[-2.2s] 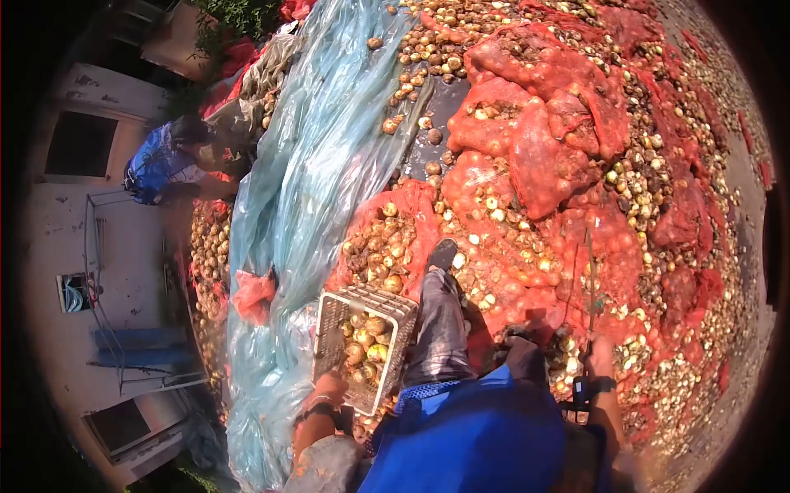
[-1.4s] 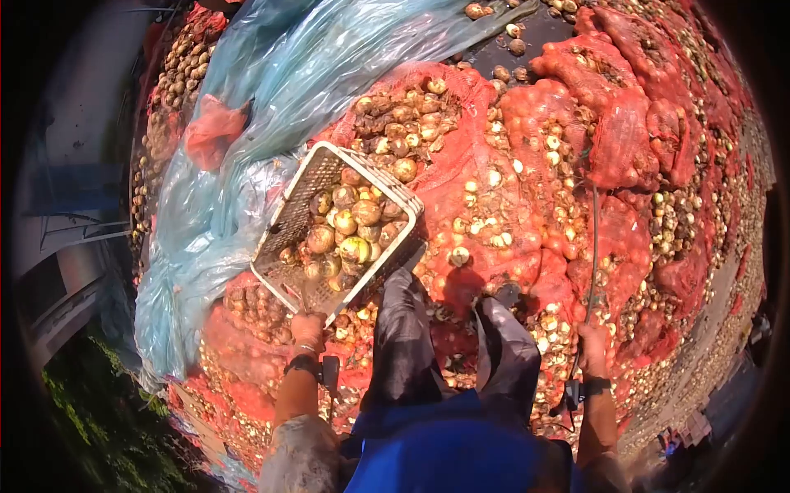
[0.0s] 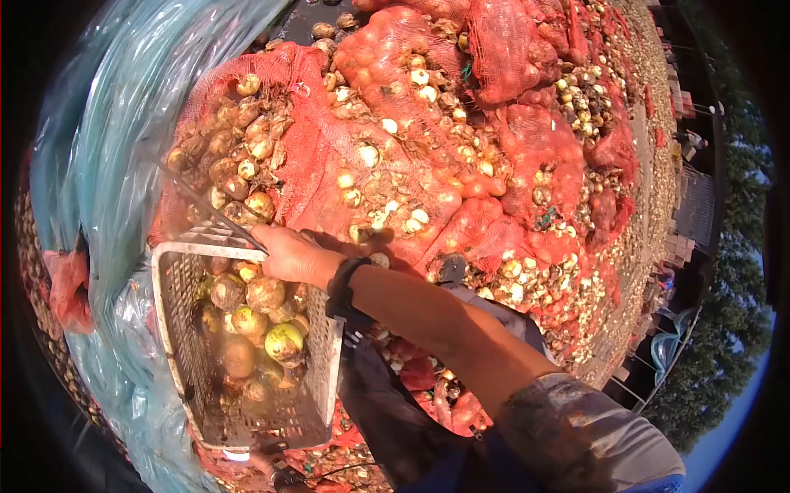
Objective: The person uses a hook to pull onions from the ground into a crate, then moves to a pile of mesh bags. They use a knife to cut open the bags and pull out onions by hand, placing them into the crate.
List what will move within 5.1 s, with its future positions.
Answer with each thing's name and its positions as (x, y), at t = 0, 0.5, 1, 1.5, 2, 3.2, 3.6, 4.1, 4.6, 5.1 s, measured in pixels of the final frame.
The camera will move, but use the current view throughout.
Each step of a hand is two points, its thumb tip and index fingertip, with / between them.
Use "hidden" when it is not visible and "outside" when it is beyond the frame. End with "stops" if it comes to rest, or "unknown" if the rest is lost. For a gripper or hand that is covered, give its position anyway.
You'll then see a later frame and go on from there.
white plastic crate: (247, 339) (327, 312) (586, 276) (592, 266) (424, 309) stops
long metal hook with T-handle: (216, 213) (505, 183) (567, 275) (592, 323) (607, 195) hidden hidden hidden hidden hidden
curved knife: hidden hidden (569, 227) (490, 269) (421, 312) (376, 307) (374, 305) (382, 308) (384, 312) (388, 317)
left hand: (254, 441)/(256, 431) (271, 425)/(255, 398) (577, 254)/(576, 238) (498, 291)/(494, 277) (437, 325)/(430, 316) (389, 299)/(389, 295) (389, 299)/(388, 296) (398, 303)/(397, 301) (401, 311)/(399, 307) (409, 316)/(404, 314)
right hand: (271, 265)/(260, 243) (512, 280)/(505, 258) (633, 327)/(635, 314) (589, 324)/(594, 318) (600, 208)/(609, 198) (248, 269)/(242, 263) (248, 274)/(240, 269) (261, 271)/(253, 266) (362, 204)/(362, 205) (499, 225)/(499, 207)

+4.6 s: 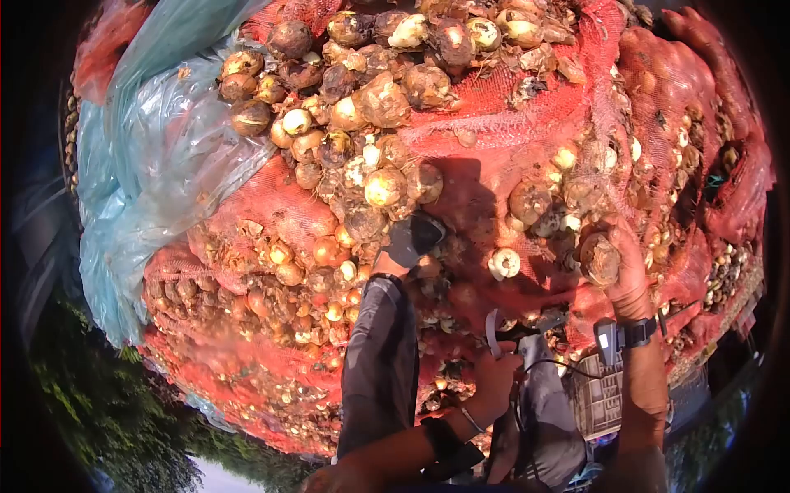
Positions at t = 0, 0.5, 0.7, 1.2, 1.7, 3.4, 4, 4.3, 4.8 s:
curved knife: (494, 339) (494, 347) (471, 333) (480, 330) (476, 333) (454, 320) (484, 328) (515, 337) (509, 328)
pale yellow onion: (385, 187) (385, 187) (385, 187) (648, 307) hidden hidden hidden hidden hidden
tan papery onion: (383, 101) (383, 101) (383, 101) (383, 101) (383, 101) (326, 159) (644, 290) hidden hidden
left hand: (517, 357)/(513, 346) (519, 368)/(512, 357) (498, 351)/(492, 341) (509, 351)/(503, 339) (506, 352)/(502, 340) (487, 331)/(490, 324) (518, 353)/(515, 340) (544, 363)/(534, 348) (538, 351)/(530, 338)
right hand: (616, 233)/(605, 228) (647, 346)/(658, 331) (435, 225)/(418, 196) (645, 319)/(658, 299) (603, 286)/(608, 264) (319, 200)/(296, 189) (663, 306)/(665, 262) (653, 427)/(659, 422) (621, 280)/(626, 259)

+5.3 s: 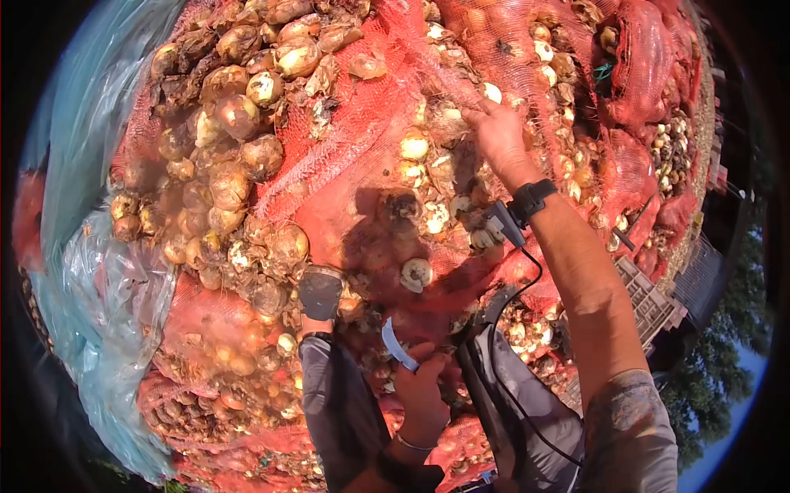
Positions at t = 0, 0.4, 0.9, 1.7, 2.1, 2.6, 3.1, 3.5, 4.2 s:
curved knife: (397, 349) (389, 352) (409, 355) (378, 352) (399, 347) (402, 342) (410, 339) (400, 345) (412, 338)
flattened red mesh bag: (413, 185) (413, 185) (413, 185) (413, 185) (413, 185) (413, 185) (433, 186) (438, 189) (458, 188)
left hand: (439, 358)/(434, 347) (433, 359)/(426, 346) (445, 362)/(434, 352) (421, 358)/(414, 348) (436, 358)/(429, 347) (439, 352)/(431, 341) (446, 350)/(439, 340) (435, 357)/(427, 347) (441, 354)/(430, 345)
right hand: (466, 113)/(468, 107) (402, 225)/(406, 199) (494, 239)/(497, 224) (314, 246)/(300, 198) (489, 267)/(483, 230) (488, 310)/(484, 290) (513, 232)/(519, 231) (519, 231)/(521, 226) (504, 279)/(506, 255)

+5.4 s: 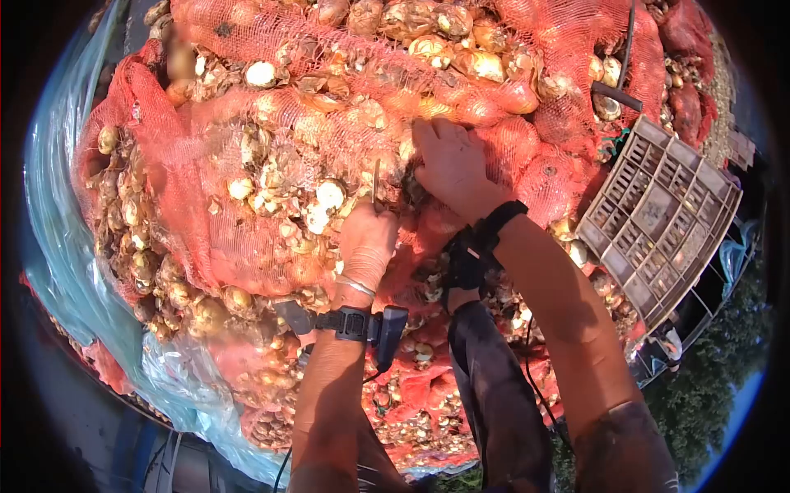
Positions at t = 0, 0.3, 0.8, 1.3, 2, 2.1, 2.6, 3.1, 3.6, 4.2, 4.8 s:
curved knife: (375, 191) (370, 223) (396, 359) (411, 356) (405, 348) (401, 347) (375, 315) (360, 156) (527, 100) (444, 103) (404, 184)
yellow onion with ragged skin: hidden (421, 144) (417, 145) (438, 181) hidden hidden hidden hidden hidden hidden hidden
torn red mesh bag of onions: (407, 43) (407, 43) (407, 43) (407, 43) (407, 43) (407, 43) (351, 25) (364, 11) (380, 4) (379, 8) (351, 6)
left hand: (388, 216)/(383, 220) (382, 251)/(378, 248) (411, 377)/(407, 370) (424, 373)/(418, 363) (422, 374)/(417, 365) (417, 373)/(412, 363) (395, 347)/(390, 334) (365, 191)/(359, 180) (496, 106)/(492, 98) (431, 129)/(418, 121) (392, 210)/(396, 179)
right hand: (429, 161)/(425, 127) (462, 146)/(455, 129) (429, 154)/(419, 120) (441, 207)/(449, 146) (527, 206)/(529, 159) (471, 154)/(473, 104) (459, 134)/(467, 125) (565, 90)/(559, 74) (594, 121)/(592, 110) (494, 156)/(489, 147) (476, 123)/(465, 117)

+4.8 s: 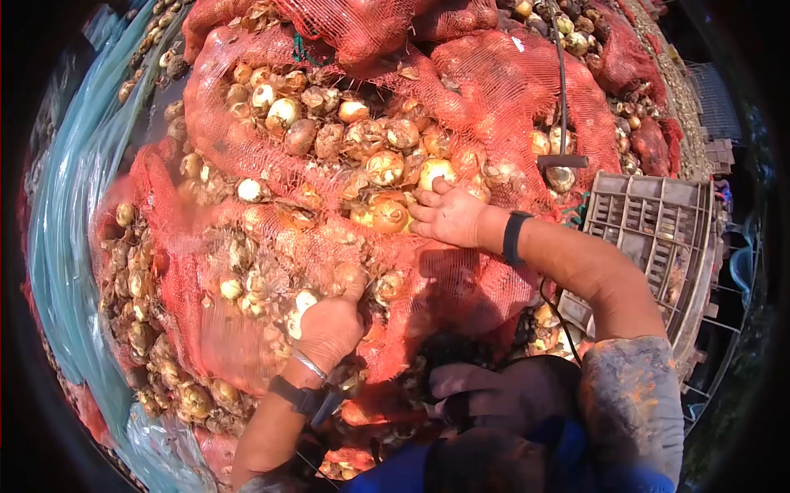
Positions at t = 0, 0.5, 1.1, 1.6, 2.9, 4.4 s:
curved knife: (367, 290) (264, 255) (259, 251) (261, 256) hidden (490, 202)
orange-brown onion: (390, 214) (390, 214) (660, 231) hidden hidden hidden
full red mesh bag of onions: (518, 105) (518, 105) (518, 105) (518, 105) (518, 105) (538, 128)
left hand: (355, 313)/(360, 286) (270, 282)/(259, 255) (260, 274)/(257, 259) (262, 276)/(256, 259) (276, 276)/(270, 257) (487, 212)/(479, 208)
right hand: (431, 227)/(420, 223) (446, 216)/(430, 207) (640, 249)/(683, 208) (562, 207)/(550, 169) (570, 270)/(573, 229) (557, 206)/(558, 200)

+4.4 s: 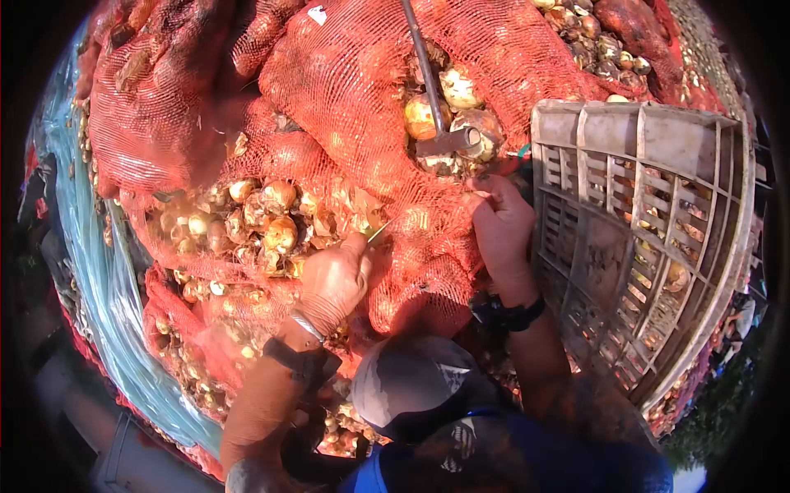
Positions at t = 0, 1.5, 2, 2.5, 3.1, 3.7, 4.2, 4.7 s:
curved knife: (374, 237) (347, 275) (339, 275) (441, 232) (530, 269) (532, 256) (519, 269) (532, 260)
dark-skinned onion: hidden (402, 225) (552, 290) hidden hidden hidden hidden hidden
full red mesh bag of onions: (407, 99) (399, 92) (399, 92) (395, 90) (409, 82) (397, 82) (402, 73) (399, 75)
left hand: (371, 254)/(363, 251) (344, 292)/(346, 296) (340, 294)/(344, 298) (437, 256)/(449, 251) (481, 213)/(470, 192) (489, 226)/(487, 213) (376, 208)/(381, 175) (501, 224)/(487, 207)
right hand: (472, 197)/(472, 187) (404, 247)/(402, 204) (515, 348)/(511, 247) (416, 317)/(425, 271) (479, 294)/(499, 267) (483, 284)/(503, 258) (479, 297)/(493, 279) (485, 290)/(504, 267)

